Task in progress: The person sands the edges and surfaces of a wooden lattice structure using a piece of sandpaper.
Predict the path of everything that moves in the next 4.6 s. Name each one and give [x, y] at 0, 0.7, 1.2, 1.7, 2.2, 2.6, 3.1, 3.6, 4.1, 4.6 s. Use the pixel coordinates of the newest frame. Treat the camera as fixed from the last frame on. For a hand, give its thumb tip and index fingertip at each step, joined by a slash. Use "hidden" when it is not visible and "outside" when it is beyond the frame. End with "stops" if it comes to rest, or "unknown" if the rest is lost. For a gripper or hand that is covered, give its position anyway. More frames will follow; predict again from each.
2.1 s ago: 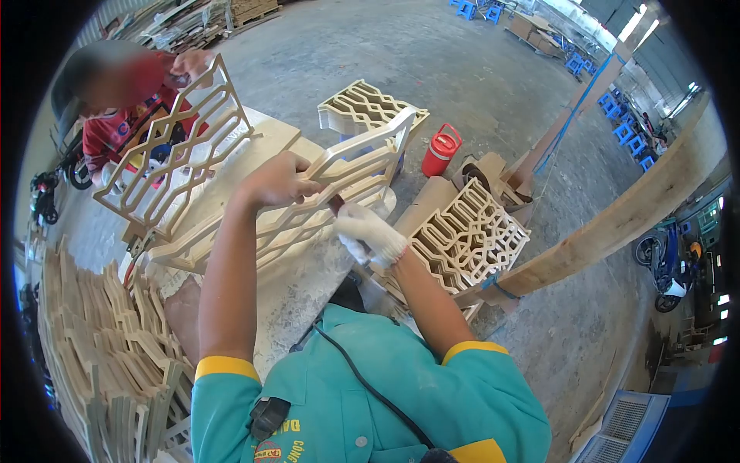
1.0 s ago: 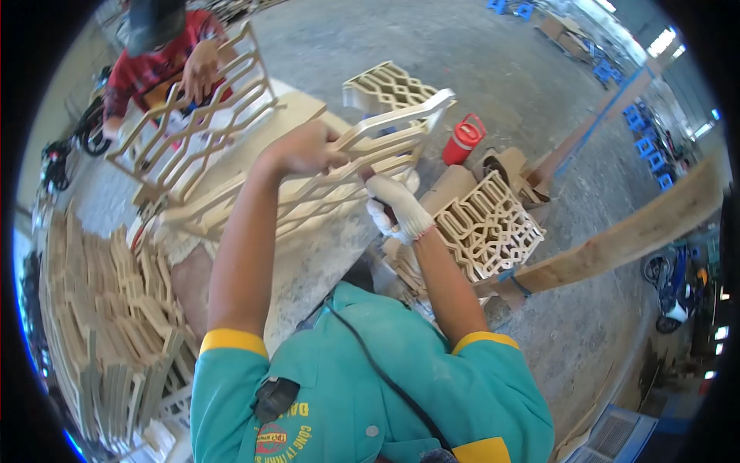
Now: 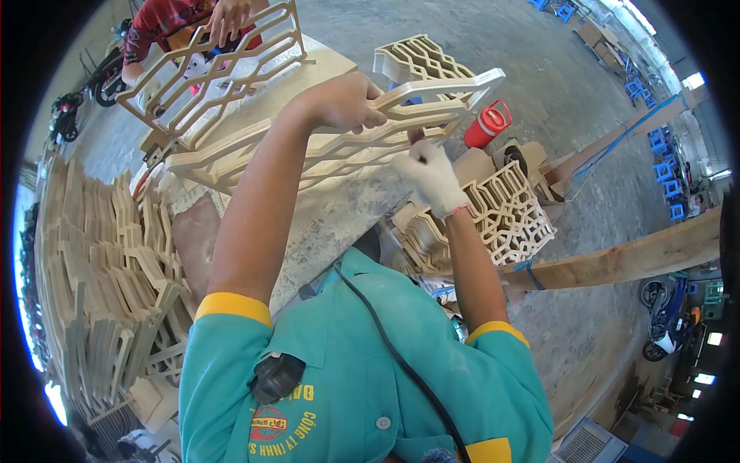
reddish-brown sandpaper stick: [419, 148] [402, 156] [410, 156] [422, 156] [404, 162] [404, 160] [402, 154] [393, 161] [419, 199] [412, 202]
left hand: [382, 122]/[373, 121] [382, 124]/[373, 122] [381, 125]/[373, 122] [381, 124]/[373, 123] [381, 115]/[369, 116] [384, 106]/[363, 97] [383, 104]/[365, 95] [383, 106]/[365, 95] [392, 125]/[368, 118] [389, 118]/[365, 111]
right hand: [388, 176]/[405, 178] [385, 188]/[404, 185] [396, 171]/[409, 176] [408, 161]/[415, 172] [404, 157]/[409, 168] [397, 155]/[403, 167] [397, 154]/[404, 164] [390, 156]/[394, 170] [417, 213]/[421, 219] [405, 216]/[410, 222]

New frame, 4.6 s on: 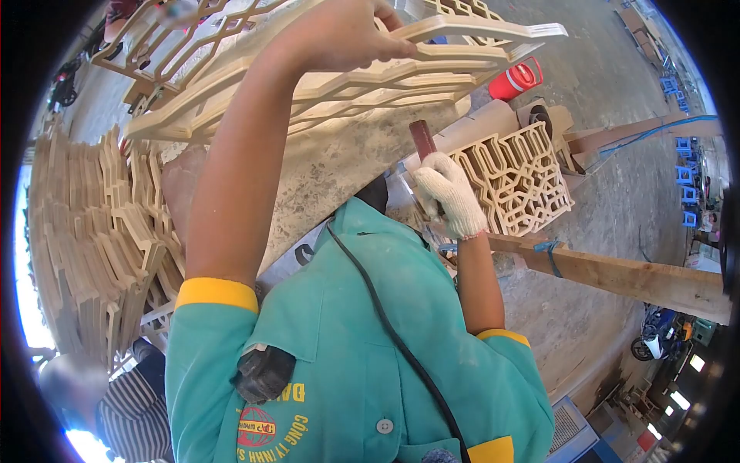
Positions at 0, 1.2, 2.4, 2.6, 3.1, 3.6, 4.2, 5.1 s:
wooden lattice panel: [345, 83] [348, 78] [341, 82] [343, 80] [372, 72] [366, 55] [323, 67] [312, 72]
reddish-brown sandpaper stick: [429, 156] [476, 129] [444, 76] [440, 86] [443, 55] [433, 44] [416, 25] [419, 16]
left hand: [410, 51]/[378, 41] [402, 44]/[384, 29] [399, 49]/[414, 20] [395, 53]/[413, 28] [400, 46]/[414, 23] [405, 26]/[392, 19] [370, 18]/outside [371, 27]/outside
right hand: [419, 172]/[425, 179] [475, 155]/[476, 160] [454, 96]/[436, 87] [458, 111]/[432, 70] [444, 109]/[463, 61] [446, 67]/[435, 48] [434, 55]/[422, 24] [426, 43]/[432, 41]

